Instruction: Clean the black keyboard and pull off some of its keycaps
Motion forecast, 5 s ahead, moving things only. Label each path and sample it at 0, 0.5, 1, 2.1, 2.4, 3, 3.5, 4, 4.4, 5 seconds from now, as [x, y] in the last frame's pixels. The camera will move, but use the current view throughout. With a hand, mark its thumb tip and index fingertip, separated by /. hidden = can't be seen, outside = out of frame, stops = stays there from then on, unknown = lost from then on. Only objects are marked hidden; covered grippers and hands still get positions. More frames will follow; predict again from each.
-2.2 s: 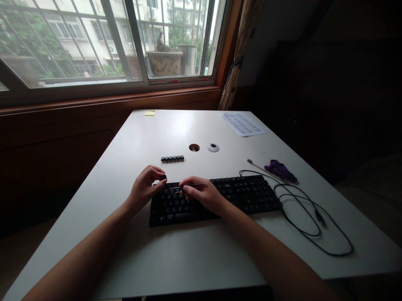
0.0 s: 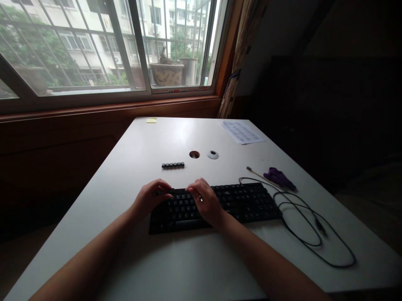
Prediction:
wire keycap puller: [195, 194] [192, 199] [192, 201] [193, 201] [193, 201] [192, 204] [205, 182] hidden hidden hidden
black keycap: [172, 191] [175, 197] [175, 198] [177, 197] [176, 196] [177, 197] [191, 178] [190, 166] [189, 165] [187, 165]
left hand: [172, 195]/[169, 190] [175, 202]/[173, 195] [176, 204]/[173, 196] [173, 201]/[175, 196] [173, 198]/[175, 195] [174, 199]/[176, 195] [170, 191]/[174, 186] [167, 190]/[172, 188] stops
right hand: [192, 189]/[188, 194] [180, 200]/[180, 196] [180, 201]/[180, 197] [182, 200]/[180, 196] [183, 199]/[180, 195] [181, 200]/[179, 196] [194, 182]/[192, 178] [193, 168]/[192, 167] [191, 165]/[190, 164] [190, 165]/[188, 164]

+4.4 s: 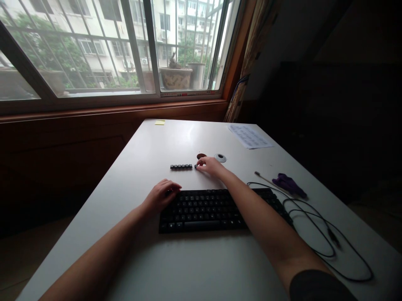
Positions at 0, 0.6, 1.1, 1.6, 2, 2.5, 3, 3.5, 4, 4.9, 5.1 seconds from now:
wire keycap puller: hidden hidden hidden hidden hidden hidden hidden [216, 165] [222, 187] [218, 186] [216, 187]
right hand: [198, 168]/[197, 166] [197, 167]/[195, 166] [196, 167]/[195, 165] [196, 167]/[194, 165] [196, 168]/[194, 165] [195, 168]/[194, 165] [196, 170]/[194, 164] [213, 160]/[208, 164] [225, 175]/[221, 184] [217, 179]/[215, 187] [215, 181]/[215, 190]

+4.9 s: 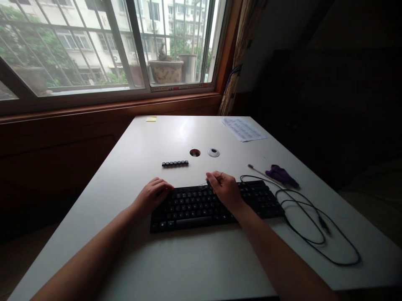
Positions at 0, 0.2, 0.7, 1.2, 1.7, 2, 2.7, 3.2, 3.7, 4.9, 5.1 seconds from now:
wire keycap puller: [210, 181] [208, 183] [208, 184] [209, 181] [209, 182] [208, 183] [210, 181] [209, 181] [189, 188] stops
black keycap: hidden hidden hidden [202, 187] [202, 187] [202, 187] [202, 185] [197, 186] [174, 192] [165, 182] [162, 178]
left hand: [169, 190]/[173, 191] [170, 190]/[174, 190] [170, 190]/[174, 190] [169, 190]/[174, 190] [169, 190]/[174, 190] [169, 190]/[174, 191] [169, 190]/[174, 190] [170, 190]/[174, 190] [175, 199]/[177, 186] [168, 186]/[168, 181] [164, 183]/[163, 177]
right hand: [208, 175]/[207, 182] [206, 177]/[207, 186] [202, 180]/[207, 189] [208, 172]/[206, 182] [207, 174]/[207, 184] [204, 177]/[207, 187] [209, 174]/[207, 182] [210, 172]/[205, 181] [192, 184]/[184, 186] [193, 185]/[185, 186] [191, 187]/[185, 188]

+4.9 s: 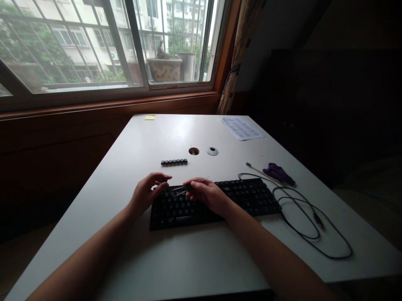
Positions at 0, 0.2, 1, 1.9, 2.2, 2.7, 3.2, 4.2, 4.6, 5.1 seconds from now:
wire keycap puller: [188, 187] [188, 188] [187, 189] [186, 189] [186, 189] [186, 190] [186, 190] [196, 186] [193, 189] [192, 189]
black keycap: [165, 180] [161, 176] [165, 182] [165, 182] [166, 183] [167, 184] [167, 184] [175, 192] [177, 195] [177, 195]
left hand: [167, 184]/[167, 179] [163, 181]/[162, 175] [167, 184]/[166, 179] [167, 185]/[166, 178] [168, 186]/[166, 179] [168, 187]/[167, 182] [168, 188]/[168, 184] [174, 194]/[173, 191] [175, 198]/[176, 195] [176, 199]/[178, 194]
right hand: [192, 183]/[184, 184] [190, 185]/[184, 186] [189, 185]/[182, 185] [189, 186]/[182, 186] [189, 186]/[182, 187] [189, 187]/[182, 187] [189, 186]/[182, 187] [183, 193]/[185, 191] [179, 199]/[179, 193] [180, 199]/[180, 195]

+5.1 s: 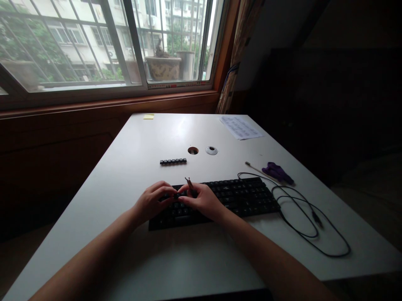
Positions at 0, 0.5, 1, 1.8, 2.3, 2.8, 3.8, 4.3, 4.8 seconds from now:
wire keycap puller: [192, 188] [206, 173] [200, 158] [196, 156] stops
black keycap: [177, 195] [191, 177] [192, 162] [190, 160] stops
left hand: [175, 199]/[177, 194] [170, 190]/[174, 190] stops
right hand: [179, 199]/[179, 194] [194, 180]/[193, 176] [194, 164]/[195, 161] [192, 161]/[191, 159] stops

